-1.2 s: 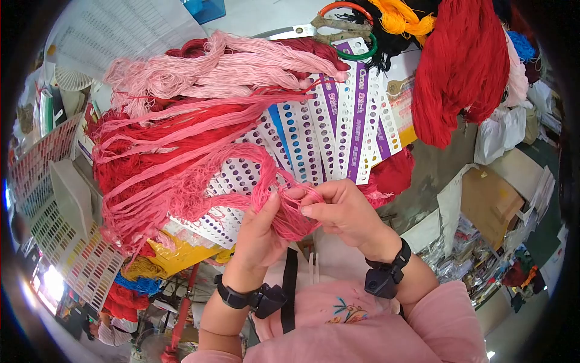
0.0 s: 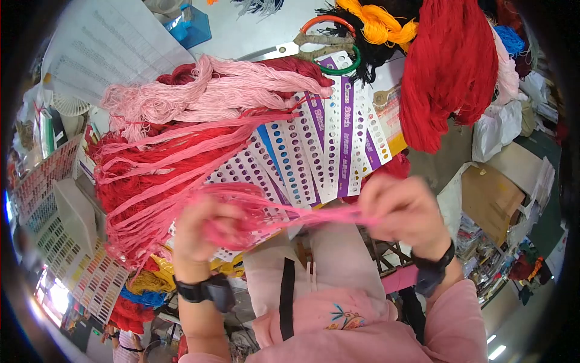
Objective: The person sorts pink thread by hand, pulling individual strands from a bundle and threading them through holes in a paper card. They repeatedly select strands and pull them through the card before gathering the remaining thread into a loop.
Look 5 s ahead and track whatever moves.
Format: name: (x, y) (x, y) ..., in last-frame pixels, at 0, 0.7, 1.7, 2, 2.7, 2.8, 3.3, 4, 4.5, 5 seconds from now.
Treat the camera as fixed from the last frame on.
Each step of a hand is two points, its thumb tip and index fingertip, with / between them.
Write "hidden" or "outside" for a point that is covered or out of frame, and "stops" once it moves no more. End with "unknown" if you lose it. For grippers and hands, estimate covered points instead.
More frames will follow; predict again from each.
pink thread bundle: (227, 213) (168, 198) (289, 116) (293, 111) (302, 111) (276, 110) (167, 189) (251, 196) (251, 202) (256, 201)
pink thread strand: (322, 216) (454, 106) (401, 97) (398, 116) (396, 111) (388, 112) (224, 122) (202, 130) stops
white and purple thread card: (346, 136) (346, 136) (331, 142) (332, 147) (337, 143) (337, 141) stops
left hand: (202, 199)/(210, 210) (197, 168)/(205, 157) (311, 125)/(304, 129) (313, 116)/(314, 121) (318, 119)/(318, 115) (288, 115)/(286, 114) (153, 183)/(174, 175) (270, 205)/(284, 192) (264, 212)/(282, 202) (262, 207)/(283, 199)
right hand: (386, 216)/(383, 217) (432, 108)/(429, 102) (333, 101)/(338, 90) (321, 138)/(324, 109) (327, 123)/(329, 106) (320, 124)/(327, 103) (316, 130)/(323, 107) (289, 209)/(284, 211) (295, 215)/(288, 223) (289, 217)/(283, 217)

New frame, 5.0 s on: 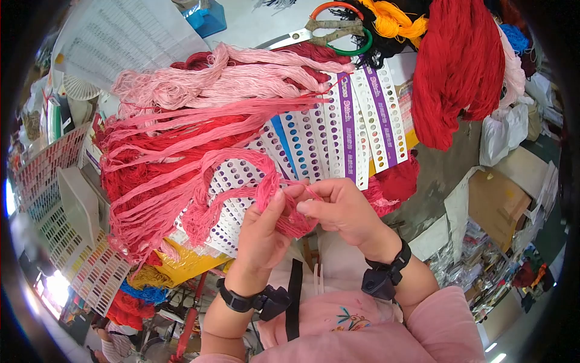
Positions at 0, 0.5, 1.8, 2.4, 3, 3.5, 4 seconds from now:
pink thread bundle: (269, 186) (275, 184) (149, 228) (312, 97) (318, 91) (302, 89) (140, 270)
pink thread strand: hidden (305, 190) (490, 148) (431, 99) (420, 102) (407, 103) (175, 147)
white and purple thread card: (382, 116) (382, 116) (382, 116) (361, 135) stops
left hand: (275, 193)/(297, 186) (283, 193)/(301, 186) (117, 210)/(115, 199) (348, 106)/(341, 111) (333, 97)/(335, 96) (311, 96)/(308, 107) (144, 288)/(152, 272)
right hand: (304, 203)/(297, 204) (312, 201)/(307, 202) (533, 124)/(528, 118) (369, 105)/(370, 97) (352, 112)/(357, 92) (350, 109)/(354, 92) (337, 123)/(350, 89)

